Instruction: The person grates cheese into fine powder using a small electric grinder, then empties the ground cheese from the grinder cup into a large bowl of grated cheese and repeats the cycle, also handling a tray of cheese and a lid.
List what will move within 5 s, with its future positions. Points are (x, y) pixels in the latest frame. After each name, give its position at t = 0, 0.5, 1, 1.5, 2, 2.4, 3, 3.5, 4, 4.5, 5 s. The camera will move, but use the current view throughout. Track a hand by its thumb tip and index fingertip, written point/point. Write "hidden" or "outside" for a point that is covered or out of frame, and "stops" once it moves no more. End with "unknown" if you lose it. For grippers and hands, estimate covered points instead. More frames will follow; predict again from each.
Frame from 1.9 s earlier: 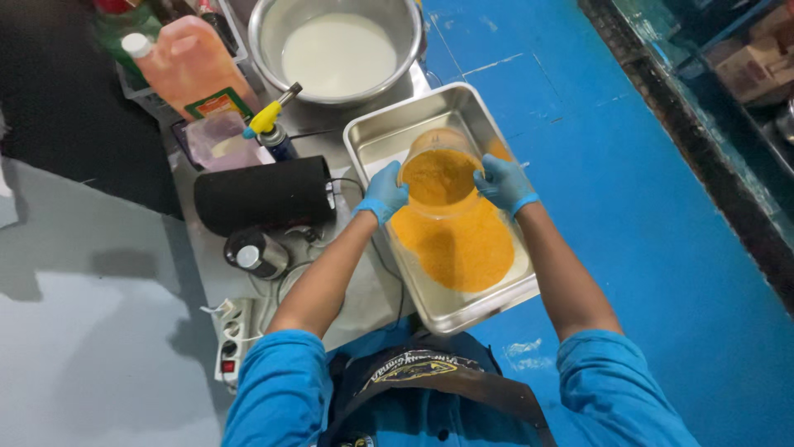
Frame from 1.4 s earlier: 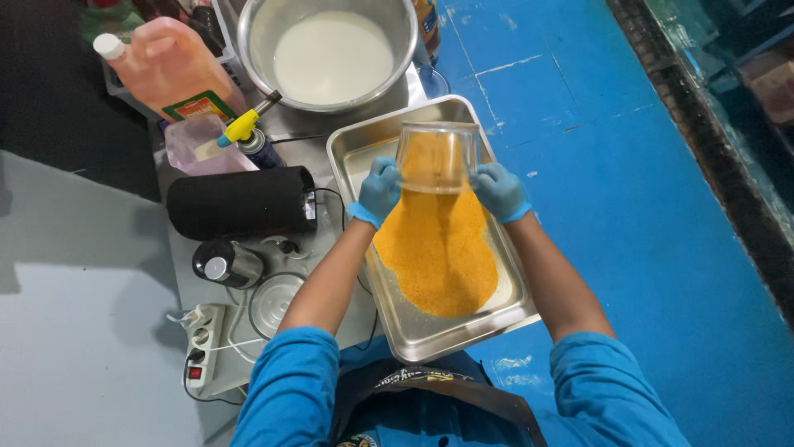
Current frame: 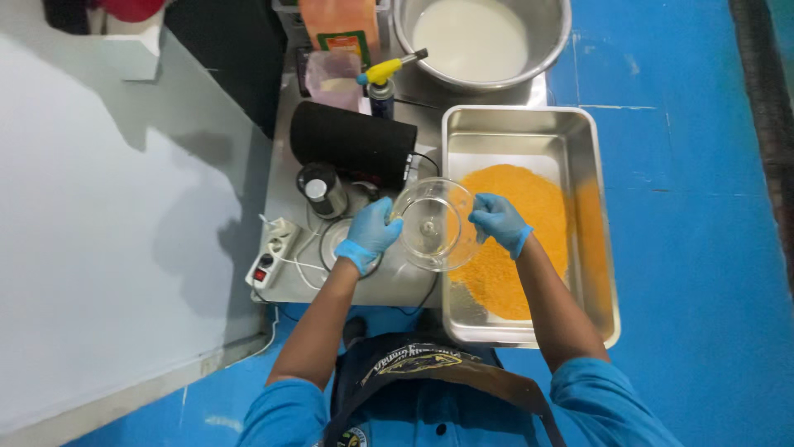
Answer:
clear plastic grinder cup: (437, 225) (473, 221) (512, 207) (436, 230) (407, 275) (406, 271) (407, 258) stops
grinder blade with black shaft: (370, 191) (370, 191) (370, 191) (370, 191) (370, 191) (370, 191) (370, 191) (377, 190) (400, 251) stops
left hand: (402, 221)/(388, 218) (506, 177)/(502, 164) (579, 235)/(584, 230) (372, 212)/(371, 215) (383, 273)/(375, 277) (388, 286)/(391, 292) (390, 270)/(392, 273) (387, 266)/(388, 274) (369, 267)/(374, 273) (281, 244)/(258, 236) (274, 239)/(281, 250)
right hand: (472, 217)/(477, 218) (495, 223)/(501, 233) (470, 222)/(467, 223) (470, 221)/(473, 229) (427, 247)/(430, 248) (422, 249)/(423, 251) (392, 215)/(404, 202) (384, 183)/(379, 176) (413, 242)/(409, 239) (408, 256)/(406, 256) (403, 256)/(411, 252)

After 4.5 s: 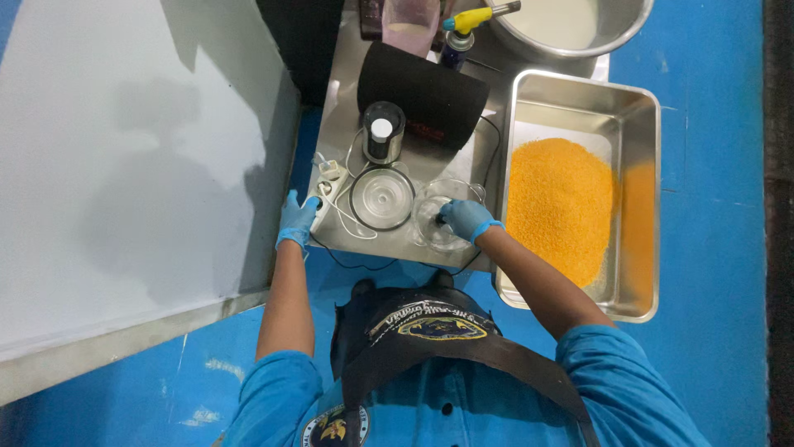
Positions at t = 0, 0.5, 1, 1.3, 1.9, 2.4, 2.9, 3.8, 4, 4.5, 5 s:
clear plastic grinder cup: (445, 216) (445, 216) (445, 216) (447, 216) (437, 216) (459, 281) (599, 446) outside outside outside outside
grinder blade with black shaft: (442, 217) (443, 217) (441, 217) (443, 217) (433, 219) (466, 291) outside outside outside outside outside
left hand: (319, 193)/(293, 182) (312, 186)/(314, 200) (303, 199)/(285, 193) (409, 225)/(398, 222) (412, 226)/(413, 234) (421, 282)/(421, 292) (579, 413)/(557, 412) outside outside outside outside
right hand: (445, 220)/(441, 220) (440, 219)/(446, 217) (433, 220)/(450, 217) (475, 203)/(482, 201) (512, 313)/(504, 312) (532, 355)/(528, 337) outside outside outside outside outside

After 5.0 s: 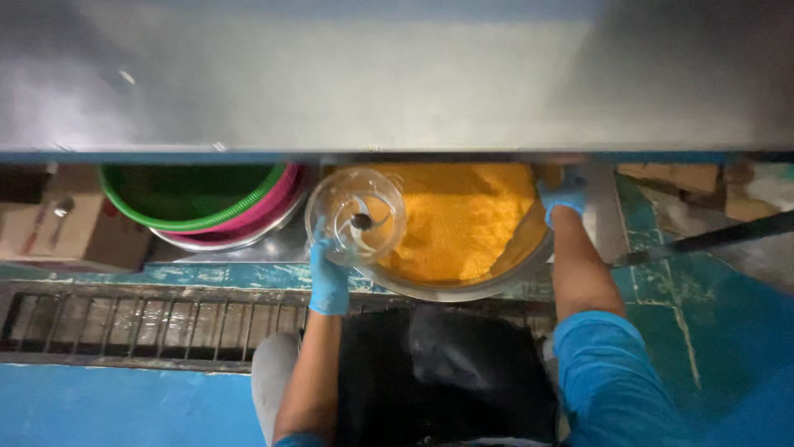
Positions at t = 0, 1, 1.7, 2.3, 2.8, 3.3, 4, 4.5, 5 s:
clear plastic grinder cup: (356, 216) (366, 203) (369, 212) (374, 228) (379, 236) stops
grinder blade with black shaft: (361, 221) (368, 210) (370, 222) (376, 233) (375, 245) stops
large steel bowl of orange crumbs: (444, 217) (437, 202) (430, 207) stops
left hand: (326, 242)/(323, 217) (350, 222)/(345, 217) (350, 234)/(346, 226) (356, 235)/(363, 227) (372, 244)/(378, 233) (433, 246)/(438, 241) (416, 232)/(424, 221) (424, 254)/(434, 250) (398, 244)/(412, 228)
right hand: (539, 170)/(566, 159) (549, 231)/(566, 242) (545, 230)/(565, 237) (432, 214)/(431, 209) (404, 229)/(406, 226) (485, 196)/(490, 193) (432, 208)/(419, 217) (457, 228)/(462, 231) (414, 201)/(402, 213)

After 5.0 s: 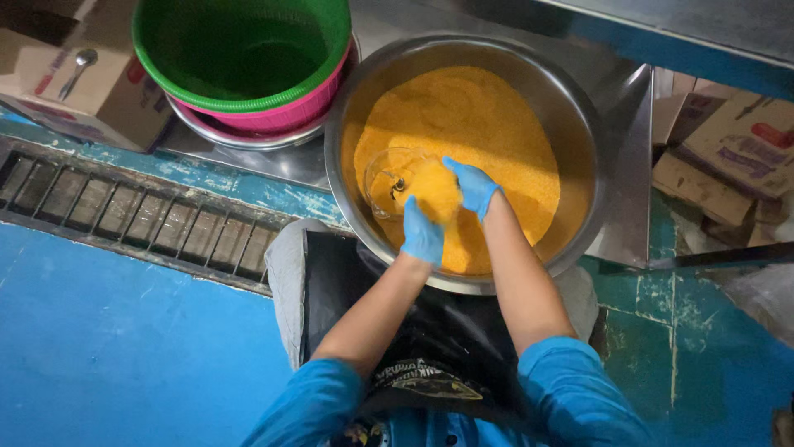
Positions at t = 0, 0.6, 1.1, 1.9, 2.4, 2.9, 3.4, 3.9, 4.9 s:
clear plastic grinder cup: (399, 184) (399, 184) (399, 184) (399, 184) (399, 184) (399, 184) (399, 184) (410, 175) (467, 183)
grinder blade with black shaft: (399, 186) (399, 186) (399, 186) (399, 186) (399, 186) (399, 186) (399, 182) (411, 173) (468, 180)
left hand: (416, 198)/(433, 187) (451, 210)/(459, 203) (429, 213)/(437, 209) (420, 212)/(431, 206) (450, 211)/(465, 208) (428, 224)/(433, 229) (382, 212)/(390, 214) (379, 199)/(382, 202) (415, 175)/(419, 187)
right hand: (443, 158)/(427, 169) (461, 204)/(443, 211) (468, 175)/(472, 173) (459, 164)/(455, 167) (447, 215)/(445, 225) (458, 194)/(456, 201) (420, 156)/(425, 156) (437, 150)/(440, 158) (508, 188)/(507, 201)

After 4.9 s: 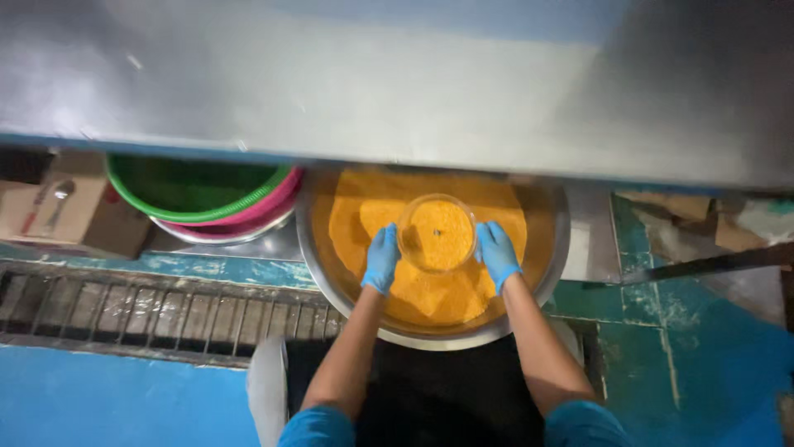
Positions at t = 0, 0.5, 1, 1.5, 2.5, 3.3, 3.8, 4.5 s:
clear plastic grinder cup: (438, 233) (419, 288) outside hidden hidden hidden hidden hidden
grinder blade with black shaft: (438, 232) (418, 286) outside hidden hidden hidden hidden hidden
left hand: (391, 228)/(397, 238) (361, 289)/(363, 298) outside unknown
right hand: (479, 226)/(480, 238) (463, 252)/(471, 273) outside unknown

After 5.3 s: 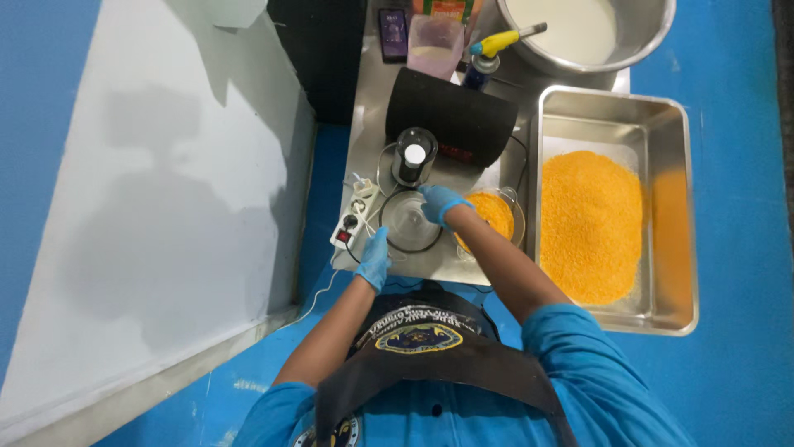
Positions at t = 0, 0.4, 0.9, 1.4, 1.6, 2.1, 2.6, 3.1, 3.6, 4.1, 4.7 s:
clear plastic grinder cup: (490, 220) (490, 220) (490, 220) (490, 220) (490, 220) (482, 226) (478, 224) (445, 224) stops
grinder blade with black shaft: (485, 223) (485, 223) (485, 223) (485, 223) (485, 223) (485, 223) (478, 224) (446, 222) stops
clear round lid with dark rim: (409, 221) (410, 222) (411, 226) (470, 211) (484, 222) (479, 223) (476, 223) (445, 222) stops
black and steel grinder motor: (414, 156) (414, 156) (414, 156) (414, 156) (414, 156) (414, 156) (414, 156) (414, 156) (414, 156) (410, 158) (444, 170)
left hand: (386, 220)/(391, 232) (389, 218)/(393, 225) (388, 226)/(400, 229) (436, 236)/(435, 213) (453, 240)/(455, 217) (448, 251)/(435, 224) (445, 245)/(433, 221) (409, 196)/(411, 206) (408, 191)/(411, 200) (382, 210)/(388, 211) (400, 205)/(396, 194)
right hand: (418, 206)/(414, 186) (405, 205)/(417, 175) (411, 209)/(408, 183) (488, 206)/(507, 170) (502, 214)/(519, 183) (492, 215)/(507, 182) (495, 197)/(495, 185) (472, 227)/(473, 230) (476, 198)/(485, 188) (390, 161)/(397, 115) (448, 186)/(435, 134)

